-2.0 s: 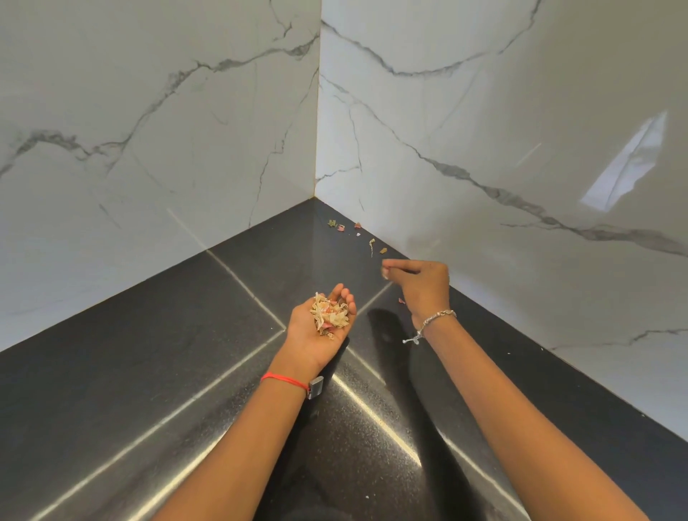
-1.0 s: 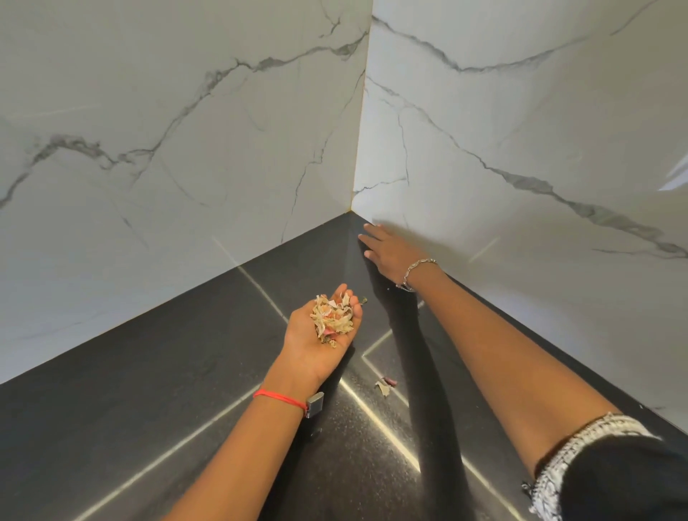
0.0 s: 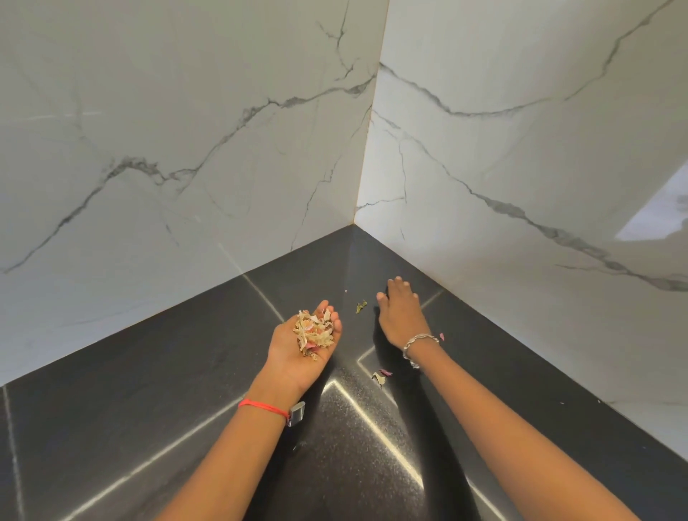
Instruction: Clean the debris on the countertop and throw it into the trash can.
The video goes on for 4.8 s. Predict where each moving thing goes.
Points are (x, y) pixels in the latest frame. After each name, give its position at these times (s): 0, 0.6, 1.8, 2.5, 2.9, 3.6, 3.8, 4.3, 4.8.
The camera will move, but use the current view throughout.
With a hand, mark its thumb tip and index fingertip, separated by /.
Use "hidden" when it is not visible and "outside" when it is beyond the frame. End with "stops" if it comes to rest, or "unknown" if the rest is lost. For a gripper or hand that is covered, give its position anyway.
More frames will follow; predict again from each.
handful of vegetable peel scraps: (314, 332) (312, 342) (334, 364) (311, 356) (299, 360) (284, 394) (281, 402) (285, 416) (286, 411)
left hand: (311, 313)/(332, 303) (310, 322)/(330, 313) (342, 343)/(356, 337) (308, 334)/(329, 325) (298, 338)/(317, 330) (282, 368)/(303, 357) (279, 377)/(302, 366) (279, 390)/(303, 381) (294, 382)/(310, 374)
right hand: (383, 293)/(391, 278) (374, 346)/(360, 322) (351, 339)/(333, 340) (354, 334)/(379, 306) (352, 335)/(345, 309) (338, 378)/(358, 342) (374, 399)/(350, 357) (377, 387)/(369, 406) (300, 409)/(291, 400)

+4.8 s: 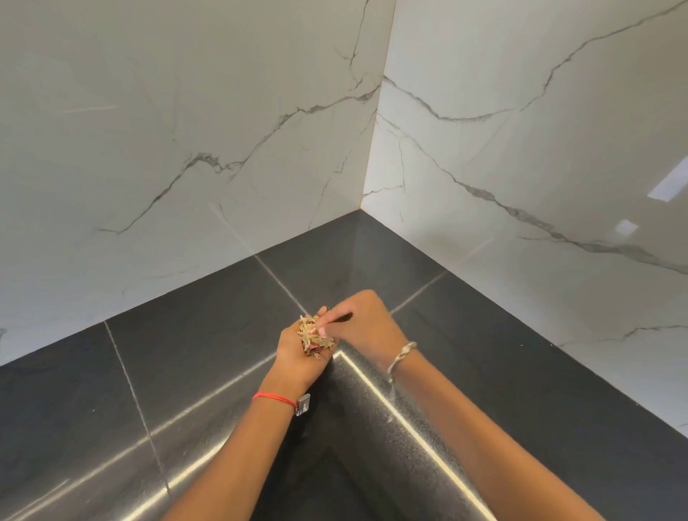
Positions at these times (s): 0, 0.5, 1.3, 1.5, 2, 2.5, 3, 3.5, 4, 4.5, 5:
handful of vegetable peel scraps: (313, 336) (313, 339) (225, 368) (197, 394) (173, 486) outside outside outside outside outside outside
left hand: (317, 318)/(330, 309) (319, 319)/(327, 311) (223, 350)/(236, 335) (199, 373)/(208, 358) (174, 459)/(185, 443) outside outside outside outside outside outside
right hand: (325, 329)/(318, 324) (312, 315)/(298, 311) (293, 336)/(314, 300) (266, 398)/(277, 348) (360, 459)/(383, 407) outside/(237, 496) outside outside outside outside outside

